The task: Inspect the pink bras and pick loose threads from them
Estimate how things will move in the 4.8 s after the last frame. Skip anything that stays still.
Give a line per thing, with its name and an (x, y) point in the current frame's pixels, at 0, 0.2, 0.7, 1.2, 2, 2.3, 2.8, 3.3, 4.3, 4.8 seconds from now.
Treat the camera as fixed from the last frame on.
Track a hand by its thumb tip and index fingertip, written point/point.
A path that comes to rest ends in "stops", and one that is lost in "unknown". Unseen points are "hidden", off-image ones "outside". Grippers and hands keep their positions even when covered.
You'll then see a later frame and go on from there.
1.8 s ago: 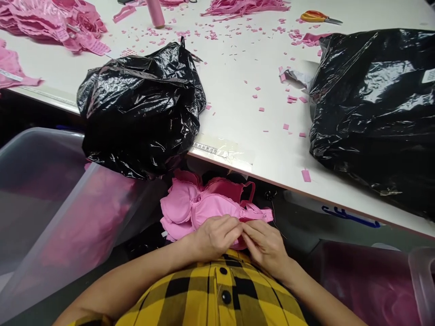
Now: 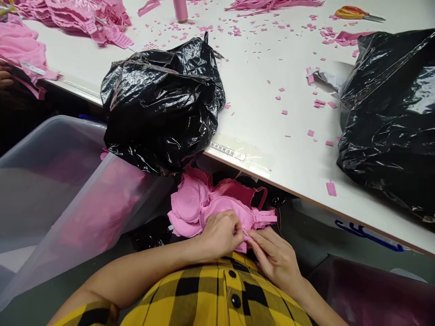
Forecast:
bunch of pink bras: (214, 217) (214, 217) (214, 213) (215, 212) (213, 207) (212, 207) (214, 211) (214, 211) (217, 213) (218, 211)
left hand: (238, 230)/(238, 234) (243, 229)/(243, 235) (245, 224)/(247, 228) (246, 226)/(246, 231) (239, 230)/(239, 230) (238, 237)/(237, 235) (243, 251)/(247, 246) (244, 251)/(246, 249) (244, 232)/(243, 230) (242, 228)/(242, 232)
right hand: (253, 242)/(243, 233) (252, 239)/(242, 234) (251, 231)/(248, 233) (251, 232)/(246, 231) (249, 228)/(248, 225) (248, 227)/(248, 225) (245, 234)/(240, 232) (246, 233)/(242, 235) (250, 236)/(242, 236) (255, 235)/(246, 234)

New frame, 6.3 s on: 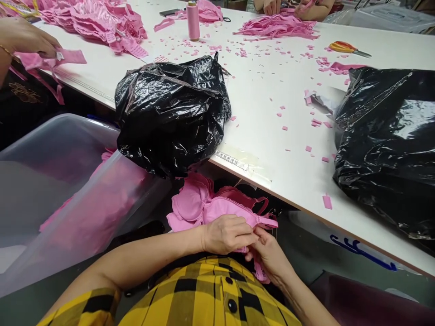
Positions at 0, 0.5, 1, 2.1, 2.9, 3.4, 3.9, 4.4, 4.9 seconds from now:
left hand: (254, 245)/(254, 240) (239, 257)/(241, 253) (249, 257)/(247, 254) (231, 216)/(232, 203) (231, 203)/(228, 211) (232, 201)/(223, 213) (231, 200)/(220, 212) (238, 209)/(238, 208) (226, 193)/(225, 189)
right hand: (243, 234)/(245, 235) (240, 234)/(247, 235) (236, 232)/(246, 232) (237, 222)/(250, 235) (255, 215)/(252, 216) (251, 227)/(247, 222) (249, 228)/(246, 221) (249, 217)/(246, 221) (261, 235)/(256, 235)

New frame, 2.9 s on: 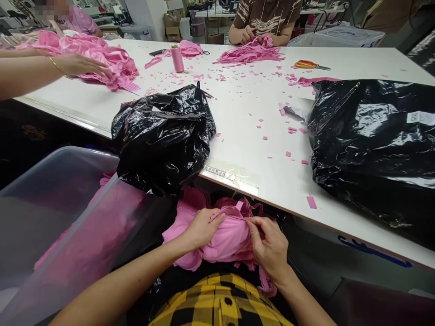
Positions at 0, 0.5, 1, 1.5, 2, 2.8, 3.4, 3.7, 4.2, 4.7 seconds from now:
bunch of pink bras: (215, 235) (212, 233) (210, 235) (215, 233) (219, 229) (211, 230) (213, 227) (214, 228) stops
left hand: (226, 214)/(225, 223) (227, 213)/(220, 226) (226, 211)/(217, 225) (233, 220)/(234, 219) (221, 205)/(221, 201) (231, 231)/(237, 228) (249, 244)/(249, 243) (249, 248)/(251, 245) (241, 252)/(247, 251) (229, 267)/(233, 263)
right hand: (251, 224)/(247, 225) (248, 237)/(243, 232) (247, 238)/(241, 231) (245, 227)/(242, 231) (260, 245)/(256, 245) (252, 248)/(247, 241) (253, 238)/(252, 244) (249, 241)/(255, 249) (244, 246)/(250, 256) (240, 254)/(247, 255)

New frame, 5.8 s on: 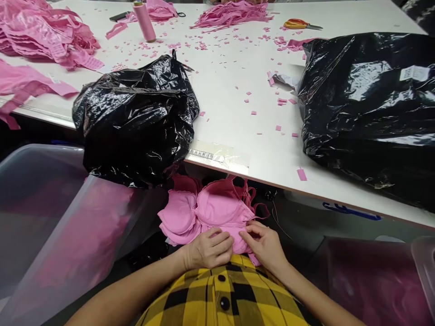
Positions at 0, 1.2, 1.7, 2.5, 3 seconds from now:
bunch of pink bras: (209, 216) (205, 223) (208, 224) (209, 242) (213, 237)
left hand: (230, 251)/(232, 249) (175, 211)/(169, 200) (163, 212)/(162, 213) (160, 245)/(158, 248) (196, 242)/(199, 235)
right hand: (241, 230)/(241, 237) (240, 204)/(243, 200) (241, 199)/(240, 199) (263, 252)/(262, 247) unknown

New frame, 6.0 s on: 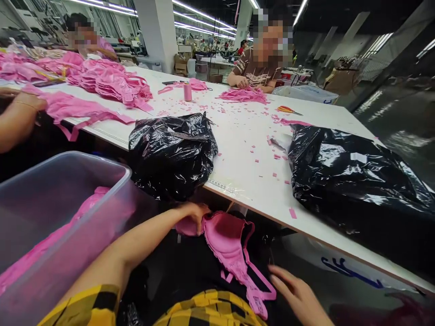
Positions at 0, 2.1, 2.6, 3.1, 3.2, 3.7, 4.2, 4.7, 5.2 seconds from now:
pink bra with lace trim: (217, 234) (215, 238) (208, 233) stops
pink oval bra pad: hidden hidden hidden hidden (232, 269) (217, 251) (212, 256) (211, 257) (209, 259)
left hand: (200, 236)/(210, 220) (202, 256)/(212, 231) (207, 264)/(216, 255) (233, 280)/(237, 238) (229, 285)/(237, 246) (213, 266)/(214, 241) (205, 273)/(208, 256) (207, 246)/(208, 253) (209, 249)/(208, 254)

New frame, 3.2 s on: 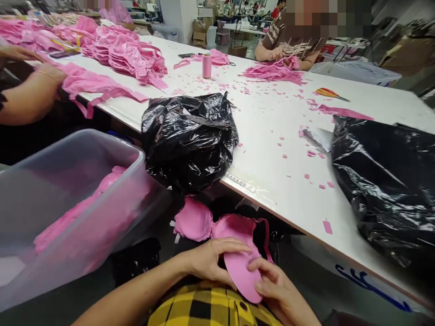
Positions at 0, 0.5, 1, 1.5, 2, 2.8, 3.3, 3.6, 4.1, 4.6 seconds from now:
pink oval bra pad: (243, 273) (227, 251) (222, 254) (220, 254) (218, 255) (215, 244) (216, 247) (216, 246) (215, 247) (217, 253)
left hand: (239, 290)/(251, 250) (222, 266)/(225, 240) (215, 274)/(218, 254) (217, 243)/(217, 247) (219, 247)/(217, 249) (217, 257)/(217, 233) (220, 266)/(221, 237) (216, 257)/(221, 251) (218, 248)/(217, 238) (215, 257)/(221, 257)
right hand: (257, 285)/(251, 272) (234, 273)/(230, 256) (230, 271)/(228, 253) (231, 257)/(224, 245) (226, 261)/(227, 260) (222, 257)/(221, 249) (224, 250)/(222, 250) (225, 252)/(225, 256) (219, 249)/(217, 239) (223, 253)/(221, 252)

